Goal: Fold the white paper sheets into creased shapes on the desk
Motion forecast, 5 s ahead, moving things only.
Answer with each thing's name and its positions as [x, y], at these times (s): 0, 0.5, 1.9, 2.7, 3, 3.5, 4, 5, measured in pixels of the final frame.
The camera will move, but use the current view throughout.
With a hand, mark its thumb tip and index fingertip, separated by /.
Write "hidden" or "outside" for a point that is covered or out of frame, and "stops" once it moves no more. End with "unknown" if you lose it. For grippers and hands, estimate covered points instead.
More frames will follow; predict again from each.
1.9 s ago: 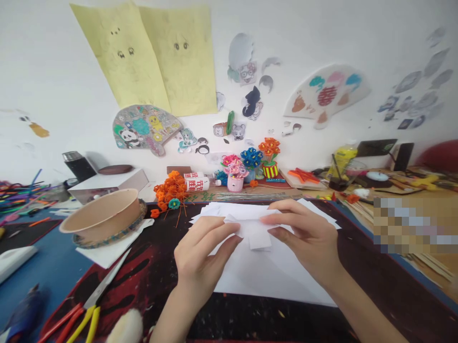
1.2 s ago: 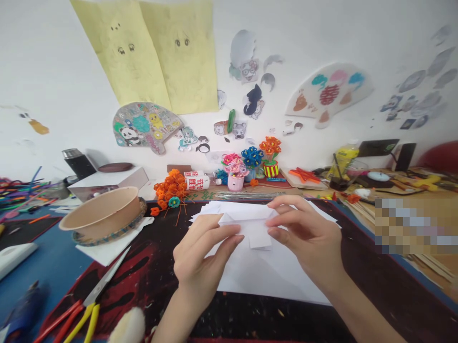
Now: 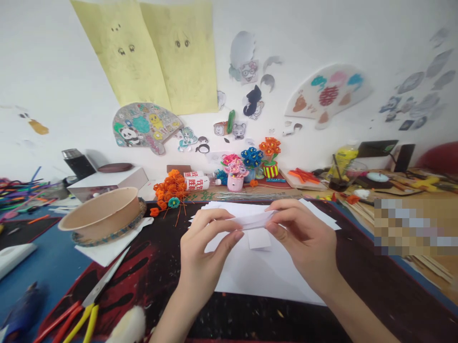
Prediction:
narrow folded white paper strip: [253, 220] [254, 218] [245, 223] [245, 231] [245, 232] [244, 233] [244, 234] [245, 229]
left hand: [240, 231]/[243, 228] [236, 225]/[236, 230] [242, 224]/[239, 225] [251, 229]/[247, 240] [246, 226]/[240, 242] [247, 226]/[238, 244] [242, 223]/[235, 241] [242, 224]/[236, 242]
right hand: [268, 223]/[270, 227] [271, 223]/[272, 230] [253, 229]/[251, 239] [245, 252]/[251, 258] [249, 243]/[252, 260] [246, 247]/[251, 262] [240, 255]/[253, 259] [243, 251]/[249, 254]

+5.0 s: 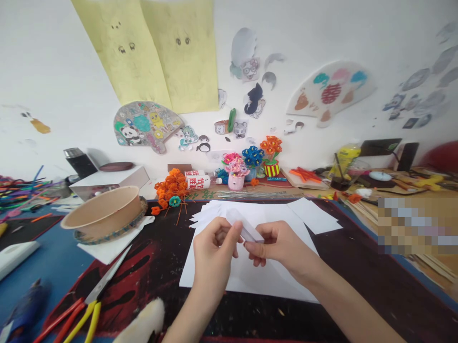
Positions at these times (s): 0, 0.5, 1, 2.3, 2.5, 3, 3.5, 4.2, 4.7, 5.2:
narrow folded white paper strip: [246, 228] [247, 232] [250, 242] [255, 250] [256, 257] [258, 249] [265, 232] [269, 223] [266, 222] [265, 221]
left hand: [243, 223]/[237, 241] [238, 218]/[232, 237] [245, 223]/[244, 243] [250, 229]/[248, 246] [249, 229]/[246, 239] [246, 226]/[247, 251] [264, 239]/[262, 261] [264, 245]/[266, 243] [252, 232]/[253, 235] [249, 227]/[252, 237]
right hand: [243, 250]/[250, 253] [251, 234]/[254, 249] [247, 238]/[254, 252] [248, 243]/[260, 254] [247, 248]/[264, 257] [250, 239]/[271, 252] [259, 228]/[276, 244] [266, 219]/[272, 233] [267, 216]/[268, 230] [266, 216]/[266, 232]

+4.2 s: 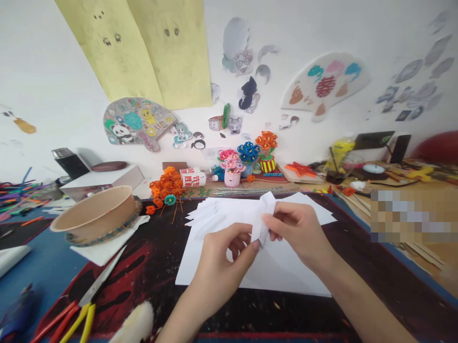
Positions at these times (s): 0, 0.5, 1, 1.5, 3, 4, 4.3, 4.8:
narrow folded white paper strip: [263, 219] [260, 219] [258, 218] [258, 215] [242, 230] [238, 250] [242, 256] [242, 259]
left hand: [258, 241]/[260, 239] [246, 229]/[247, 232] [242, 224]/[246, 234] [246, 226]/[247, 236] [236, 217]/[238, 241] [233, 258]/[239, 256] [230, 257]/[234, 264] [236, 276]/[239, 267]
right hand: [259, 215]/[266, 229] [261, 212]/[262, 227] [259, 213]/[260, 228] [259, 210]/[262, 226] [246, 219]/[247, 224] [249, 252]/[247, 254] [252, 250]/[253, 261] [255, 271]/[245, 264]

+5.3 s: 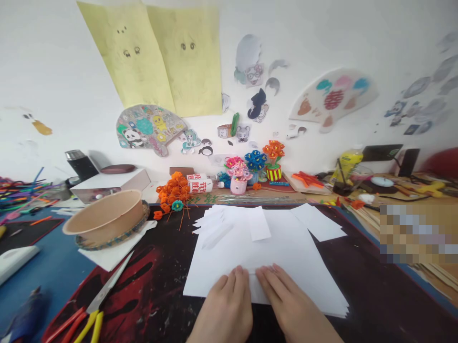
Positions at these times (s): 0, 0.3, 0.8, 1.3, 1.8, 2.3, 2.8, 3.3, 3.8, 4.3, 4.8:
narrow folded white paper strip: [253, 273] [254, 267] [250, 264] [246, 266] [256, 247] [249, 242] [244, 233] [213, 224] [215, 227] stops
left hand: [238, 298]/[248, 274] [238, 282]/[246, 285] [243, 270]/[246, 269] [245, 268]/[244, 267] [243, 252]/[242, 257] [236, 248]/[239, 250] [232, 242]/[236, 240] [201, 231]/[203, 232] [203, 234]/[206, 234] [203, 243]/[203, 245] [203, 237]/[203, 242]
right hand: [281, 299]/[256, 275] [278, 294]/[252, 270] [269, 278]/[250, 273] [255, 265]/[253, 266] [254, 250]/[263, 260] [255, 242]/[250, 244] [258, 234]/[250, 227] [270, 230]/[260, 224] [270, 227]/[263, 224] [270, 228]/[262, 225] [269, 229]/[261, 228]

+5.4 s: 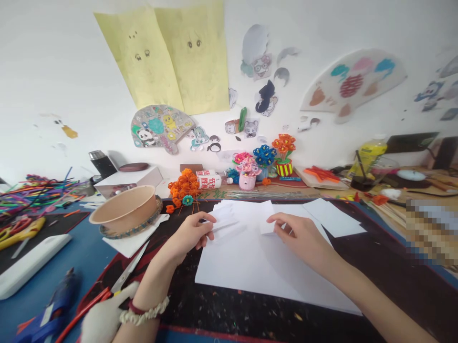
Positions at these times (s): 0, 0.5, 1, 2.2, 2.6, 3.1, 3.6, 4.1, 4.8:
narrow folded white paper strip: [224, 226] [224, 225] [224, 225] [227, 222] [227, 221] [226, 219] stops
left hand: [214, 224]/[215, 223] [212, 228]/[216, 226] [215, 227]/[214, 222] [219, 229]/[217, 231] [219, 230]/[216, 230] [219, 228]/[217, 230] [216, 226]/[216, 228] [215, 224]/[215, 226] [226, 226]/[226, 228]
right hand: [277, 227]/[268, 226] [278, 227]/[268, 226] [279, 227]/[268, 228] [282, 228]/[271, 230] [280, 221]/[280, 222] [278, 223]/[278, 225] [278, 225]/[279, 228] [279, 225]/[279, 229] [275, 224]/[276, 233]

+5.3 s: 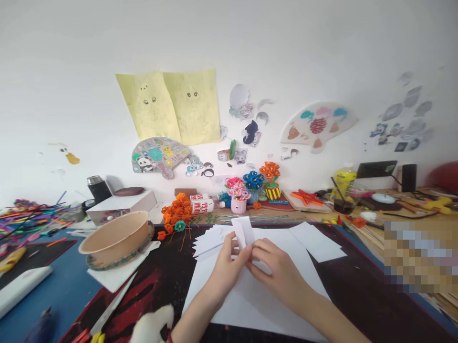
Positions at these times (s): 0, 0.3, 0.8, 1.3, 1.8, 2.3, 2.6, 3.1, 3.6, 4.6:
small rectangular white paper sheet: [243, 233] [244, 241] [254, 264] [259, 280] [266, 279] [267, 281] [267, 281] [265, 278] [270, 281] [273, 288]
left hand: [253, 245]/[245, 234] [251, 253]/[247, 244] [252, 262]/[252, 259] [247, 264]/[250, 269] [253, 263]/[252, 275] [268, 273]/[262, 280] [267, 275]/[260, 278] [254, 273]/[245, 275] [248, 264]/[243, 282] [253, 276]/[252, 293]
right hand: [250, 260]/[251, 269] [252, 252]/[258, 257] [251, 254]/[261, 265] [260, 267]/[268, 279] [275, 270]/[278, 274] [275, 270]/[273, 271] [276, 271]/[273, 270] [277, 272]/[273, 271] [273, 269]/[272, 267] [272, 277]/[277, 284]

